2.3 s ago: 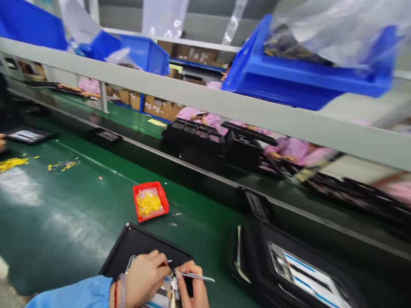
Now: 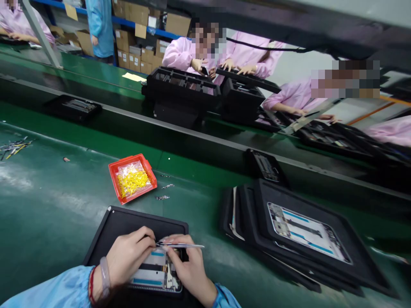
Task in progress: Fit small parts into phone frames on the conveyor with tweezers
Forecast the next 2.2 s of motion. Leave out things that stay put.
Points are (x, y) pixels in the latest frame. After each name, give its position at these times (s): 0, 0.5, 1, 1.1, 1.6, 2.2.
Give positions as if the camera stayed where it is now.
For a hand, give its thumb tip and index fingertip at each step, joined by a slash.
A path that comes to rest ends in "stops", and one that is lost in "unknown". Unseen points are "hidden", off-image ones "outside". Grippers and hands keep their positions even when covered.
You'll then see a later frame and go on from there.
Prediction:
left hand: (152, 242)/(154, 249) (143, 254)/(151, 251) (143, 256)/(152, 251) (142, 254)/(151, 251) (143, 251)/(151, 250) (148, 249)/(153, 247)

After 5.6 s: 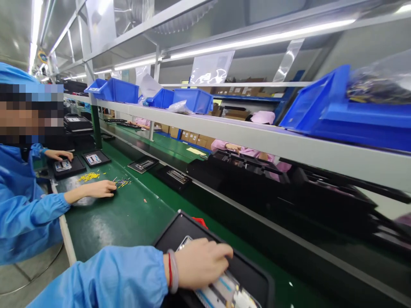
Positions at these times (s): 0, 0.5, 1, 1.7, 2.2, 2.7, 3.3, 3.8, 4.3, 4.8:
metal tweezers: hidden (306, 306) (255, 289) (237, 268) (238, 258) (262, 269) (236, 259) (220, 256) (227, 256) (220, 245)
black tray with phone frame: (212, 274) (275, 261) (271, 248) stops
black tray with phone frame: (175, 177) (175, 177) (187, 178) (156, 204) outside stops
small thin flex part: hidden hidden hidden hidden hidden (242, 258) (215, 239) (210, 234) (209, 233) (203, 234)
left hand: (224, 272)/(221, 269) (168, 184)/(170, 181) (173, 183)/(177, 186) (132, 211)/(148, 215) unknown

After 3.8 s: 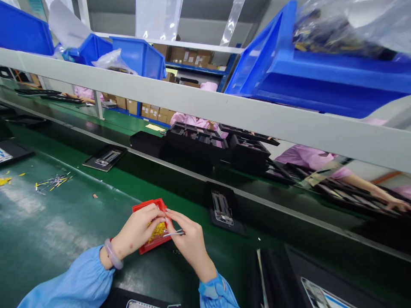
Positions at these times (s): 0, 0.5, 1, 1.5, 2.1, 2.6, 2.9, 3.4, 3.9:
metal tweezers: (175, 233) (181, 229) (176, 219) (174, 221) (180, 218) (187, 235) (211, 268) outside outside
left hand: (161, 217)/(168, 220) (155, 212)/(162, 213) (155, 212)/(159, 215) (153, 217)/(161, 218) (146, 209)/(152, 209) (164, 232)/(164, 236) (161, 291)/(164, 303) outside outside
right hand: (170, 220)/(162, 215) (175, 216)/(167, 214) (164, 217)/(162, 212) (164, 220)/(164, 225) (168, 218)/(169, 223) (171, 237)/(173, 241) (198, 269)/(198, 283) (217, 301)/outside outside

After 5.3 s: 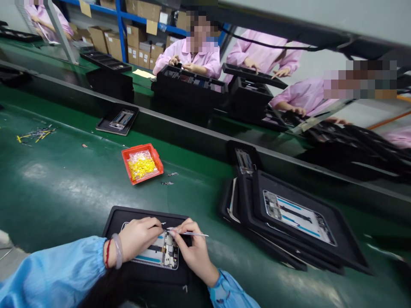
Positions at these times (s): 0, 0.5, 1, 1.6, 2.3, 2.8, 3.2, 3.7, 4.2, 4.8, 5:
metal tweezers: (188, 233) (196, 237) (185, 228) (184, 229) (178, 226) (179, 226) stops
left hand: (158, 231)/(161, 236) (161, 236)/(162, 235) (159, 238)/(159, 235) (154, 227)/(154, 233) (155, 224)/(153, 234) (148, 230)/(153, 233) (147, 240)/(149, 240) (150, 243)/(150, 243) (147, 235)/(153, 235) (148, 231)/(154, 233) (149, 230)/(153, 233)
right hand: (175, 231)/(180, 236) (183, 231)/(188, 234) (173, 226)/(178, 227) (171, 226)/(176, 228) (164, 229)/(161, 226) (164, 226)/(163, 229) (165, 226)/(164, 228) stops

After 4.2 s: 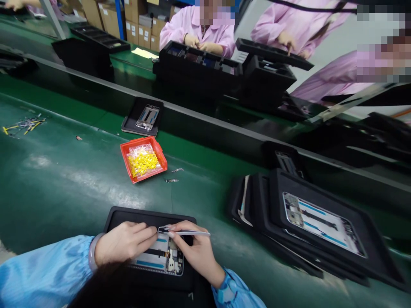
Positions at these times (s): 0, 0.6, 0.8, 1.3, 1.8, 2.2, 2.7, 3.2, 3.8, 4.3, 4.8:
metal tweezers: (187, 233) (188, 232) (187, 233) (187, 236) (187, 236) (186, 237) (187, 238) (209, 232) (218, 245) (199, 243) (193, 234)
left hand: (149, 240)/(156, 237) (151, 237)/(157, 236) (152, 236)/(156, 236) (151, 238)/(156, 236) (149, 238)/(157, 235) (146, 237)/(156, 236) (147, 235)/(157, 236) (154, 227)/(159, 232) (145, 229)/(159, 230) (151, 225)/(158, 227) (154, 223)/(158, 227)
right hand: (170, 231)/(170, 233) (171, 230)/(171, 232) (170, 231)/(170, 234) (170, 236)/(171, 239) (170, 235)/(171, 238) (170, 236)/(166, 234) (170, 236)/(167, 237) (191, 228)/(193, 227) (217, 244)/(206, 244) (191, 242)/(187, 241) (179, 227)/(185, 221)

